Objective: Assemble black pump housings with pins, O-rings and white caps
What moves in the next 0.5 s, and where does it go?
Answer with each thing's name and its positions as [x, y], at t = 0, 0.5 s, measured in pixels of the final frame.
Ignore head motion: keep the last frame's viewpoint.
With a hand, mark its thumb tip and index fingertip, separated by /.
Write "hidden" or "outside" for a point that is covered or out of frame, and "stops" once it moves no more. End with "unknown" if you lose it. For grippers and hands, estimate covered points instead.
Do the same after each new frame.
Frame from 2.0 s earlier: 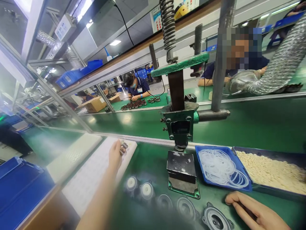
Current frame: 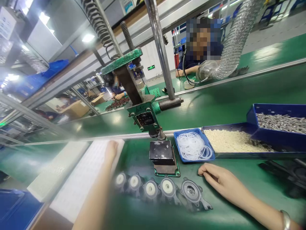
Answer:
left hand: [107, 141]/[105, 139] [137, 169]/[138, 170]

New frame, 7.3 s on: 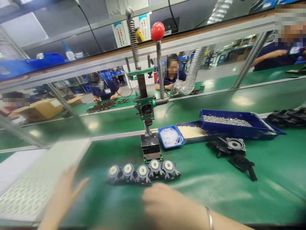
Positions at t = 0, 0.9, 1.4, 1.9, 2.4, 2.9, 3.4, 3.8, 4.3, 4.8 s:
black pump cover with spout: [244, 165] [244, 165] [244, 165] [244, 165] [244, 165] [244, 165] [244, 165] [244, 165] [258, 168] [207, 184]
thin white pin: hidden hidden hidden hidden hidden [290, 121] [218, 187] [219, 188] [284, 171] [243, 182]
right hand: [143, 220]/[133, 211] [167, 171]/[159, 156] [259, 114]/[258, 114] [232, 122]/[232, 122] [236, 121]/[236, 122] [267, 119]/[264, 120] [207, 187]/[205, 195] [206, 183]/[207, 196] [251, 168]/[241, 171] [229, 181]/[219, 181]

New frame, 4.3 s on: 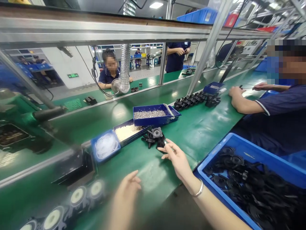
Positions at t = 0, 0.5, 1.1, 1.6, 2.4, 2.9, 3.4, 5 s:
black pump housing base: [97, 192] [97, 192] [97, 192] [97, 192] [97, 192] [97, 192] [116, 186] [116, 192]
black pump cover with spout: [162, 142] [135, 173] [129, 178] [129, 181] [136, 173] [132, 181] [136, 166] [122, 178]
thin white pin: [166, 143] [145, 167] [136, 172] [132, 181] [140, 184] [136, 180] [133, 176] hidden
left hand: [125, 182]/[124, 174] [115, 173]/[122, 166] [108, 175]/[119, 169] [105, 178]/[118, 171] [123, 189]/[124, 171] [120, 202]/[122, 188] [105, 202]/[109, 175] [121, 205]/[114, 184]
right hand: [152, 149]/[150, 152] [137, 172]/[132, 174] [128, 180]/[130, 185] [124, 190]/[123, 194] [124, 184]/[123, 173] [125, 185]/[121, 184] [127, 168]/[124, 167] [111, 193]/[116, 187]

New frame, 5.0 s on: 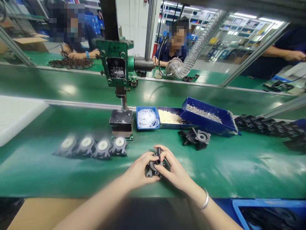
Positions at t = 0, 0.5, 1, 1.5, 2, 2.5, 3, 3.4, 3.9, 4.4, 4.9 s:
black pump housing base: [153, 170] [126, 129] [123, 109] [123, 114] [158, 167] [163, 164] [167, 166] stops
black pump cover with spout: [157, 162] [126, 121] [123, 104] [124, 108] [161, 161] [165, 160] [167, 162] stops
left hand: [144, 180]/[146, 161] [118, 139]/[114, 123] [116, 120]/[110, 106] [115, 119]/[109, 106] [141, 167]/[146, 156] [157, 157]/[153, 156] [153, 159]/[152, 151] [159, 151]/[163, 148] [143, 156]/[143, 158] [142, 160]/[147, 161] [144, 160]/[146, 157]
right hand: [144, 166]/[149, 165] [163, 89]/[166, 74] unknown

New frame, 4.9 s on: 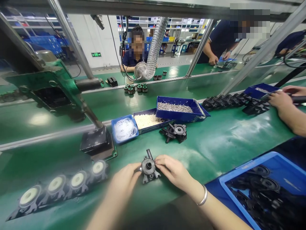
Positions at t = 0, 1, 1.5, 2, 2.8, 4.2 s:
right hand: [146, 167]/[143, 168] [165, 106]/[163, 106] [157, 107]/[158, 107] [154, 105]/[156, 109] [143, 147]/[145, 149] [144, 183]/[139, 183]

